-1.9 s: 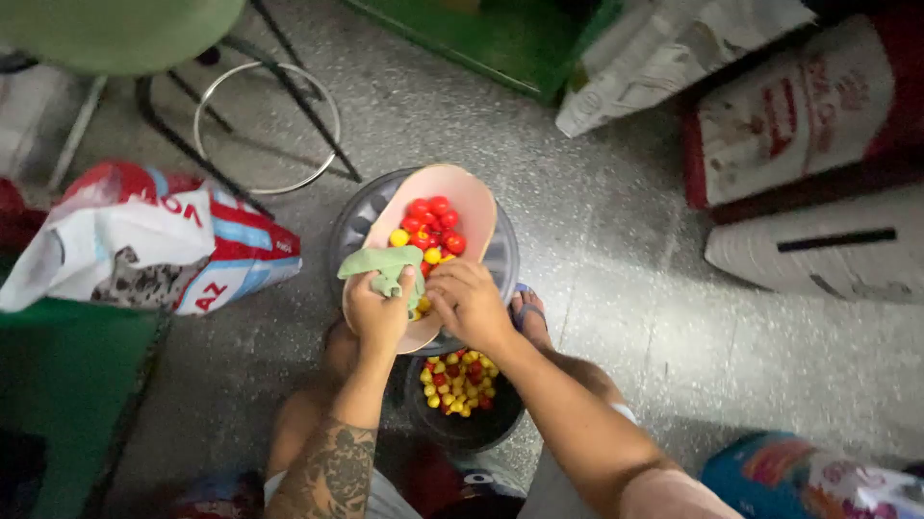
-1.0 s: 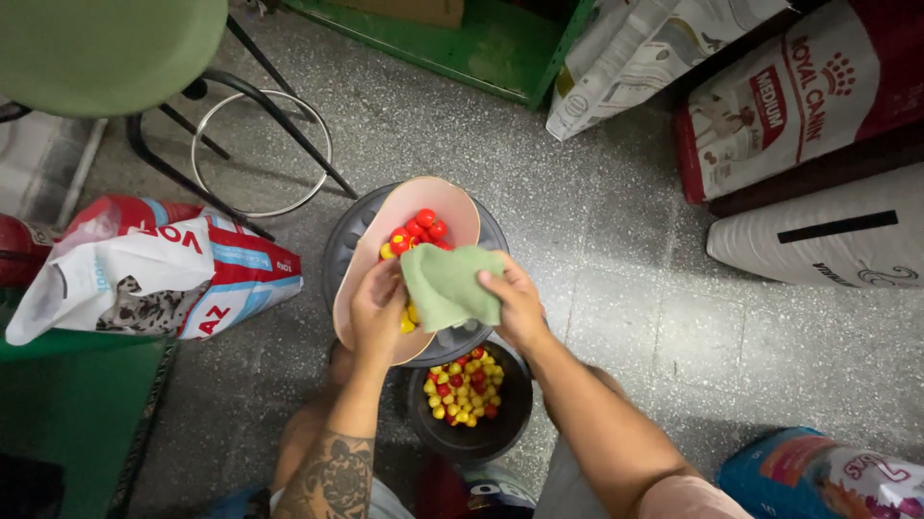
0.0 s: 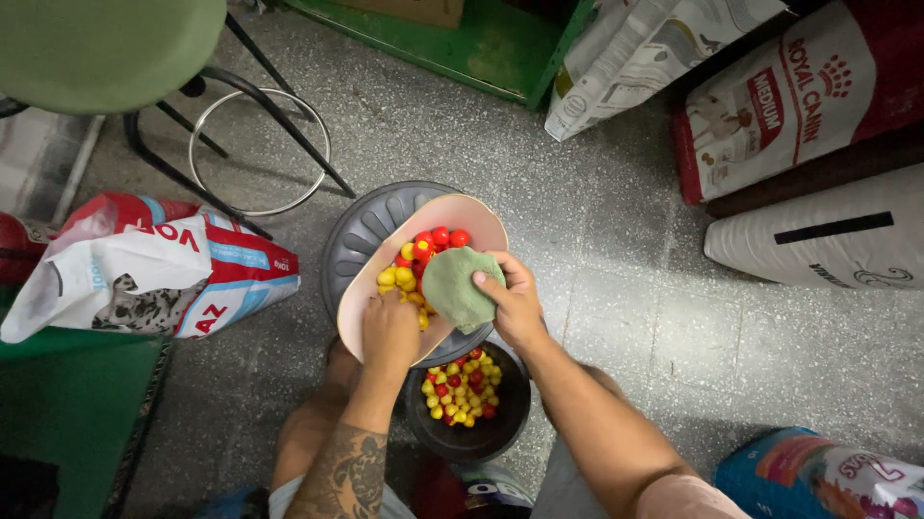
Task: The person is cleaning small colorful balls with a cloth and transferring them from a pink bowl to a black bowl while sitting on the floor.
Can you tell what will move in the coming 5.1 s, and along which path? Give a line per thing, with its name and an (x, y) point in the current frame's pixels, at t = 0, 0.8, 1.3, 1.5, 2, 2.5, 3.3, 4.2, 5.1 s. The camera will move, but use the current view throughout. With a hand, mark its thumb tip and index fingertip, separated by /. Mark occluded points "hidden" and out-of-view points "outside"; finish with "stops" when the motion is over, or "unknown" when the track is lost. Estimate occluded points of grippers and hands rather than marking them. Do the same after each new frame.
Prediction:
green cloth: (461, 287) (444, 287) (444, 287) (447, 290) (445, 292) (456, 300) (449, 294) (454, 299) (496, 273)
small yellow ball-shaped pepper: hidden (426, 277) (442, 291) (439, 291) (439, 289) (439, 288) (441, 290) (446, 292) hidden
left hand: (409, 313)/(408, 311) (432, 289)/(416, 264) (448, 300)/(441, 276) (439, 297)/(434, 274) (447, 296)/(445, 280) (444, 297)/(439, 278) (442, 298)/(435, 279) (454, 301)/(436, 269) (455, 325)/(458, 308)
right hand: (477, 272)/(480, 258) (451, 300)/(442, 281) (449, 294)/(451, 278) (453, 285)/(451, 274) (449, 282)/(452, 276) (452, 281)/(452, 274) (449, 289)/(451, 277) (458, 283)/(459, 276) (516, 249)/(512, 247)

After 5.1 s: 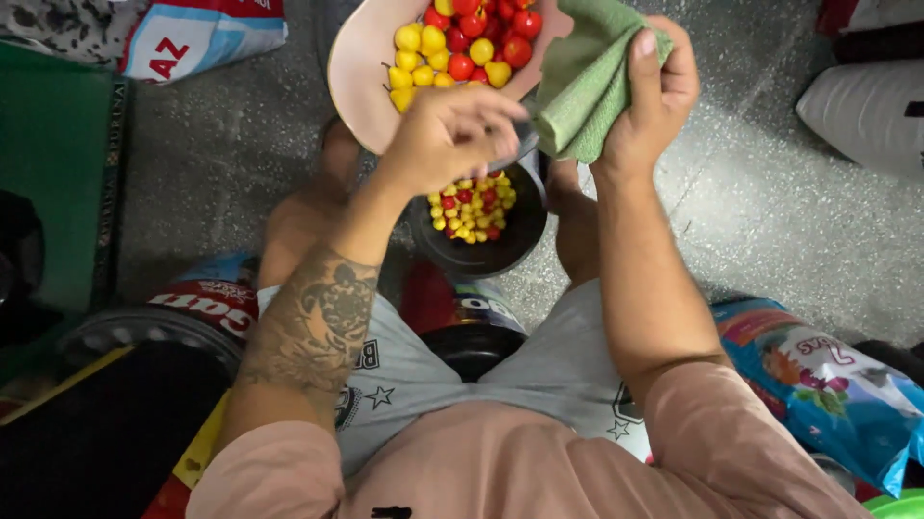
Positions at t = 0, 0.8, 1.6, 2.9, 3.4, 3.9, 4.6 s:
green cloth: (595, 75) (547, 77) (510, 101) (517, 107) (519, 88) (517, 84) (514, 96)
left hand: (515, 143)/(524, 118) (448, 113)/(457, 91) (505, 99)/(504, 67) (508, 100)/(510, 55) (503, 85)/(512, 53) (495, 97)/(504, 92) (492, 80)/(515, 56)
right hand: (646, 39)/(635, 34) (579, 38)/(571, 33) (525, 75)/(525, 62) (527, 78)/(531, 65) (507, 96)/(531, 50) (488, 126)/(520, 75) (528, 70)/(530, 55)

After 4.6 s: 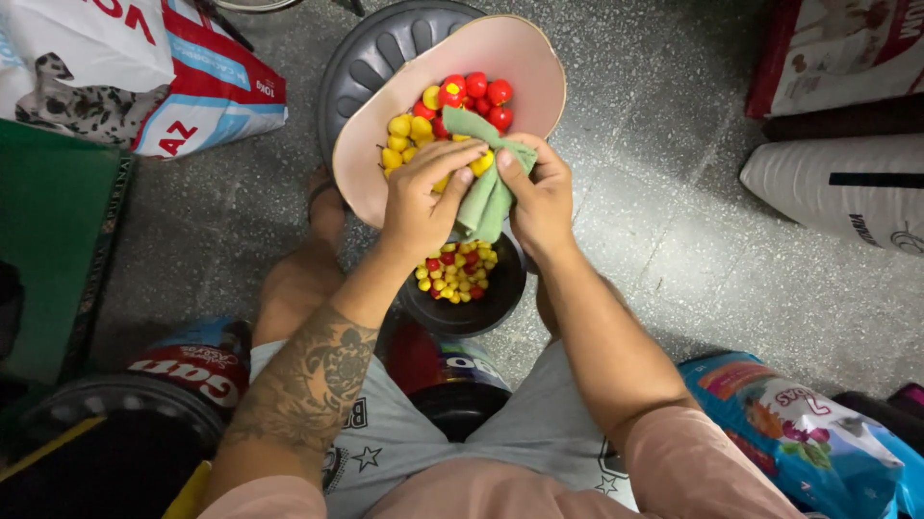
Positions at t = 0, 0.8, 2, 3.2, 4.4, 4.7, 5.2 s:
small yellow ball-shaped pepper: (482, 163) (480, 161) (469, 179) (475, 166) (472, 163) (473, 164) (473, 180)
left hand: (468, 161)/(487, 143) (471, 164)/(484, 141) (469, 179)/(471, 168) (476, 176)/(478, 148) (471, 173)/(471, 151) (470, 170)/(467, 154) (474, 181)/(479, 173)
right hand: (498, 153)/(500, 140) (493, 158)/(495, 138) (473, 198)/(490, 169) (480, 179)/(497, 154) (477, 183)/(496, 155) (467, 189)/(493, 148) (466, 202)/(487, 160)

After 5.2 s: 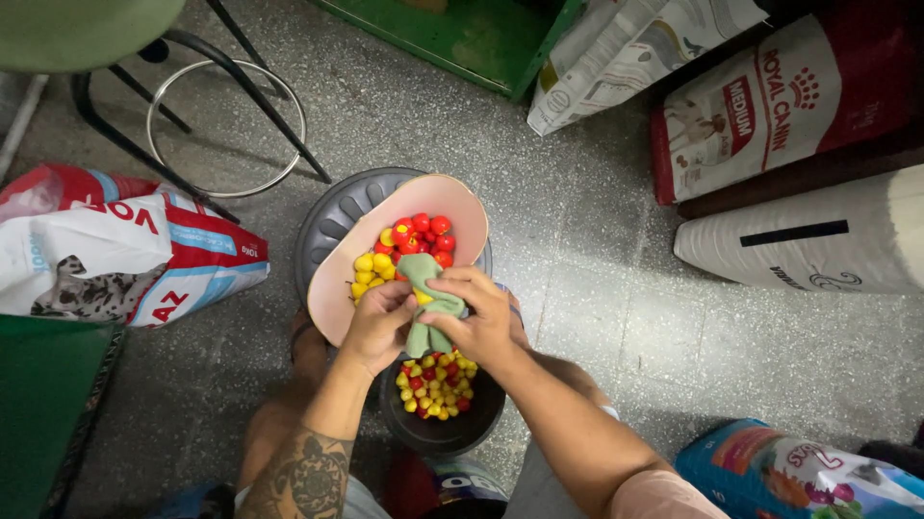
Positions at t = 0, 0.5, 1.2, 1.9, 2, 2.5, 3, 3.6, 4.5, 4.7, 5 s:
left hand: (424, 297)/(429, 290) (424, 293)/(431, 287) (420, 295)/(413, 276) (421, 288)/(421, 276) (421, 290)/(420, 276) (428, 288)/(423, 267) (418, 294)/(409, 261) (431, 299)/(424, 278) (419, 288)/(416, 269) (420, 287)/(422, 271) (423, 291)/(419, 263)
right hand: (416, 316)/(427, 280) (425, 303)/(432, 279) (425, 301)/(431, 279) (422, 303)/(430, 274) (420, 303)/(429, 275) (420, 303)/(428, 277) (422, 305)/(429, 276) (425, 293)/(431, 270) (423, 296)/(426, 267) (430, 287)/(431, 269) (427, 286)/(429, 265)

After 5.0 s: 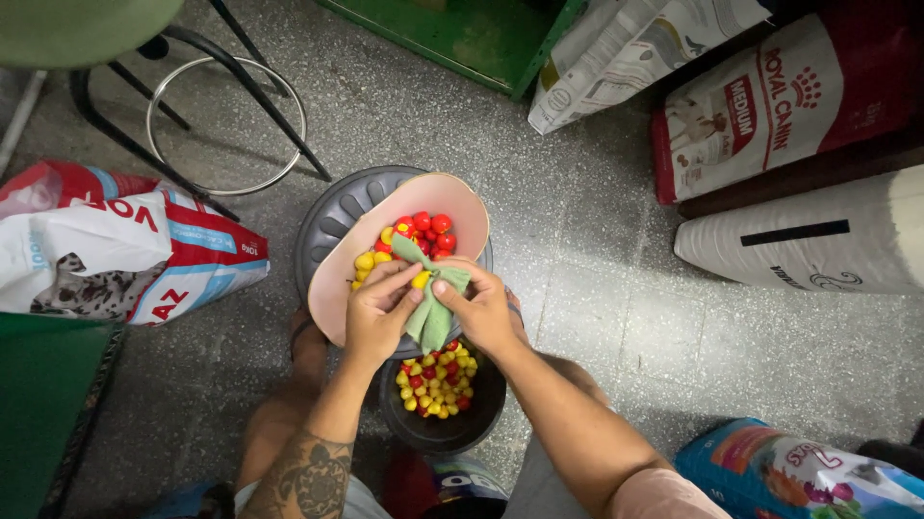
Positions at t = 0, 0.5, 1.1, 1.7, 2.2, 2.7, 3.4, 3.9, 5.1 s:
green cloth: (435, 296) (432, 297) (435, 293) (452, 279) (476, 261) (467, 271) (435, 293) stops
small yellow ball-shaped pepper: (420, 280) (421, 283) (422, 280) (465, 412) hidden hidden hidden hidden hidden
left hand: (423, 290)/(419, 262) (426, 296)/(415, 265) (431, 290)/(419, 267) (457, 425)/(479, 397) (404, 288)/(407, 279) (436, 296)/(417, 290) (435, 294)/(422, 270) (430, 291)/(420, 275) (431, 287)/(436, 273)
right hand: (427, 285)/(429, 264) (427, 288)/(428, 264) (429, 287)/(428, 266) (467, 257)/(469, 247) (506, 252)/(498, 236) (487, 256)/(482, 240) (433, 289)/(431, 266) stops

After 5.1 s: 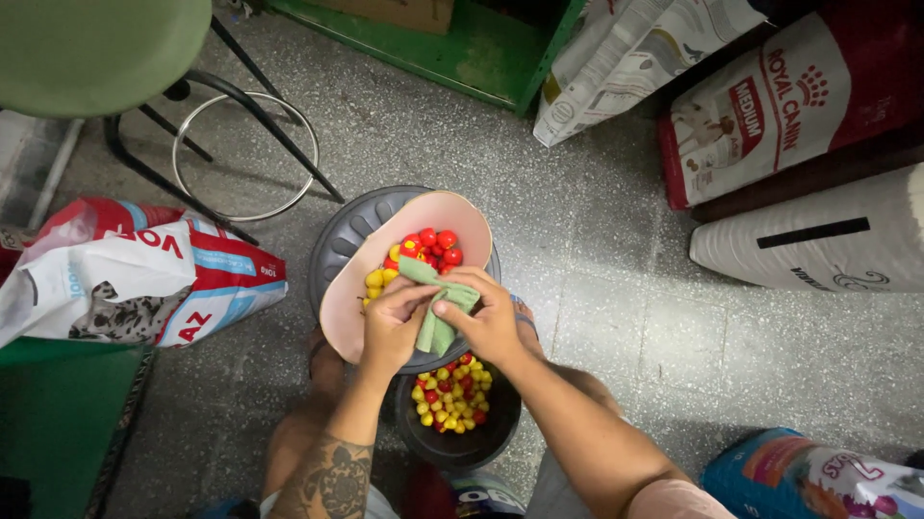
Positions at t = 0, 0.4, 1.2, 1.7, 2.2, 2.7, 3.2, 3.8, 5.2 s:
green cloth: (439, 306) (443, 310) (445, 304) (447, 306) (445, 304) (445, 308) (445, 306) (449, 309) (476, 291)
small yellow ball-shaped pepper: hidden hidden hidden (438, 294) (439, 293) (438, 294) (438, 295) (440, 300) (473, 410)
left hand: (436, 299)/(440, 285) (447, 307)/(440, 292) (433, 300)/(431, 279) (440, 304)/(440, 283) (442, 304)/(438, 284) (441, 308)/(437, 286) (434, 298)/(435, 287) (442, 308)/(443, 289) (463, 422)/(477, 396)
right hand: (431, 305)/(438, 279) (443, 294)/(447, 283) (438, 299)/(446, 275) (439, 295)/(446, 277) (438, 300)/(445, 279) (442, 297)/(447, 284) (441, 298)/(450, 284) (444, 291)/(451, 284) (478, 267)/(484, 263)

